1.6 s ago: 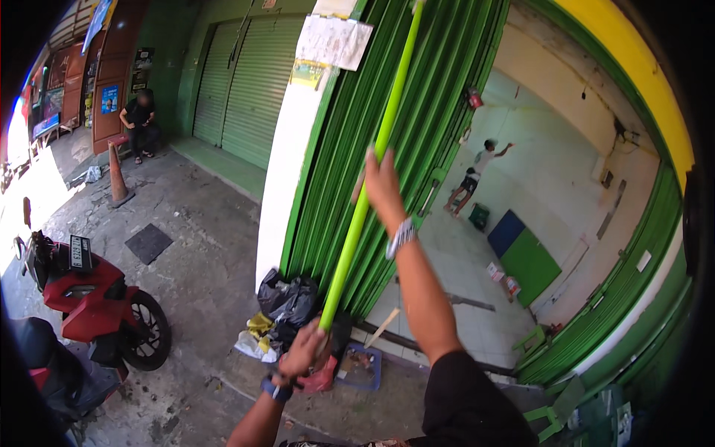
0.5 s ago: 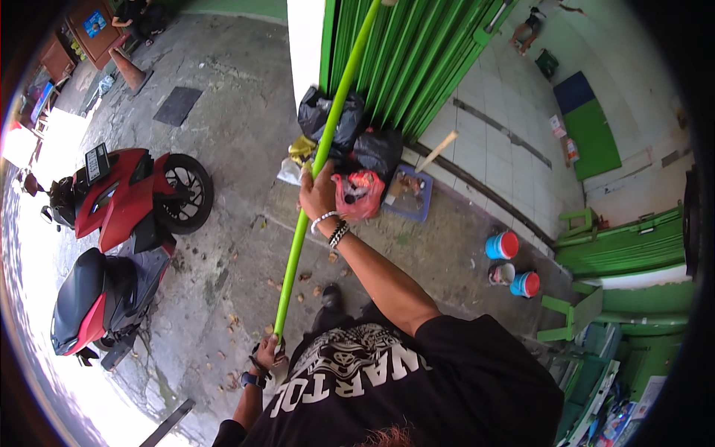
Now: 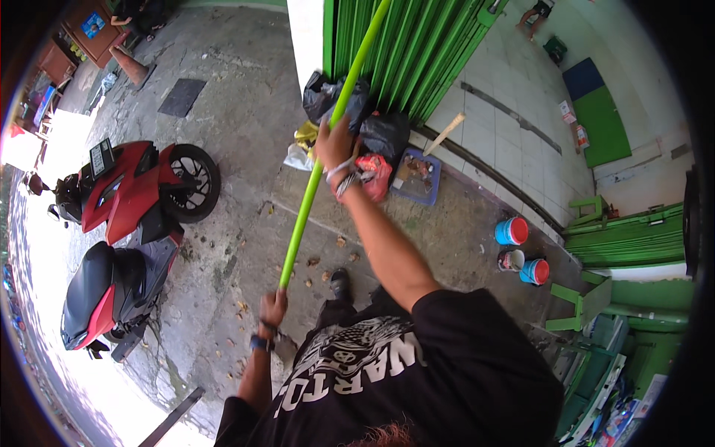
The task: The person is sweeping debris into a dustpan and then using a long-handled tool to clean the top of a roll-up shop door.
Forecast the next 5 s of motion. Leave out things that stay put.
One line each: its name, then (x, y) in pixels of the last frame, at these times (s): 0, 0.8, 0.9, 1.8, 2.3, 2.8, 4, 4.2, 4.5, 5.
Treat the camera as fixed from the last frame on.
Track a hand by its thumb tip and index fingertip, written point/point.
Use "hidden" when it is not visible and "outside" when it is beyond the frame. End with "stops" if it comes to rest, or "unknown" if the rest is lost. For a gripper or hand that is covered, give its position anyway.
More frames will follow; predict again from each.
lime green long-handled brush: (331, 132) (349, 154) (343, 148) (387, 123) (408, 156) (423, 174) (397, 173) (383, 152) (385, 199) (383, 166)
left hand: (281, 298)/(279, 305) (278, 329)/(280, 340) (274, 326)/(273, 333) (283, 313)/(280, 323) (288, 328)/(282, 333) (314, 336)/(307, 329) (324, 344)/(320, 351) (322, 324)/(319, 329) (310, 358)/(307, 360) (317, 307)/(313, 315)
right hand: (307, 123)/(319, 123) (319, 194)/(331, 187) (312, 188)/(325, 176) (345, 177)/(353, 172) (361, 204)/(369, 197) (394, 193)/(402, 187) (376, 222)/(379, 220) (368, 196)/(372, 191) (351, 254)/(361, 243) (354, 201)/(359, 197)

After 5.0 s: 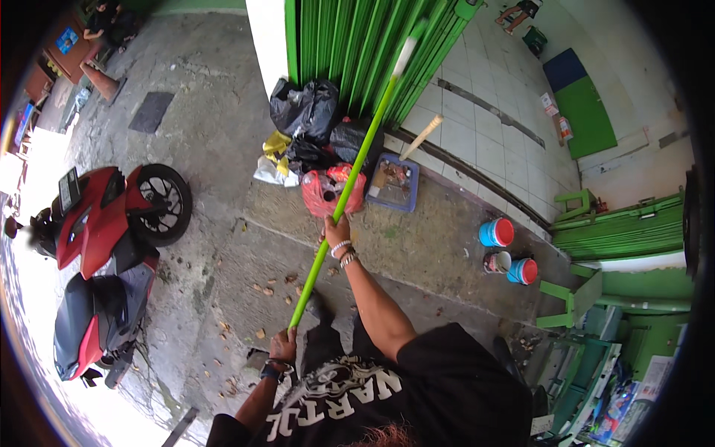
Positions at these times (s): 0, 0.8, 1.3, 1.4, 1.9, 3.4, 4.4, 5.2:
lime green long-handled brush: (354, 174) (330, 149) (338, 193) (324, 169) (327, 164) (297, 30) hidden hidden
left hand: (293, 332)/(290, 339) (272, 325)/(272, 324) (287, 343)/(285, 342) (283, 341)/(280, 342) (272, 323)/(271, 328) (267, 232)/(271, 241) (314, 198)/(307, 179) unknown
right hand: (323, 217)/(329, 212) (288, 215)/(299, 197) (309, 235)/(318, 223) (300, 229)/(310, 214) (298, 203)/(304, 202) (263, 40)/(275, 47) unknown

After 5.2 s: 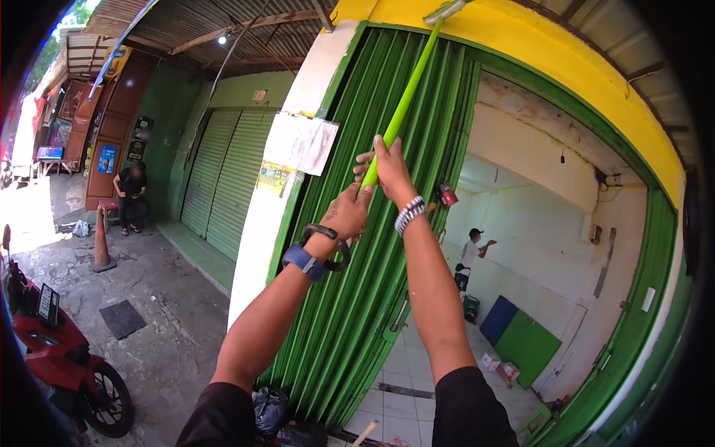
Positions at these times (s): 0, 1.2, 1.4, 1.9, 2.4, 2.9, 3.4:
lime green long-handled brush: (400, 114) (401, 86) (437, 90) (409, 70) (346, 91) (330, 151) (348, 102)
left hand: (365, 187)/(359, 190) (404, 150)/(399, 147) (417, 137)/(412, 129) (400, 108)/(401, 112) (326, 142)/(338, 149) (311, 224)/(315, 220) (320, 200)/(321, 204)
right hand: (376, 138)/(378, 139) (399, 95)/(397, 100) (432, 91)/(429, 96) (405, 73)/(406, 77) (346, 85)/(348, 88) (345, 104)/(348, 107) (351, 99)/(359, 103)

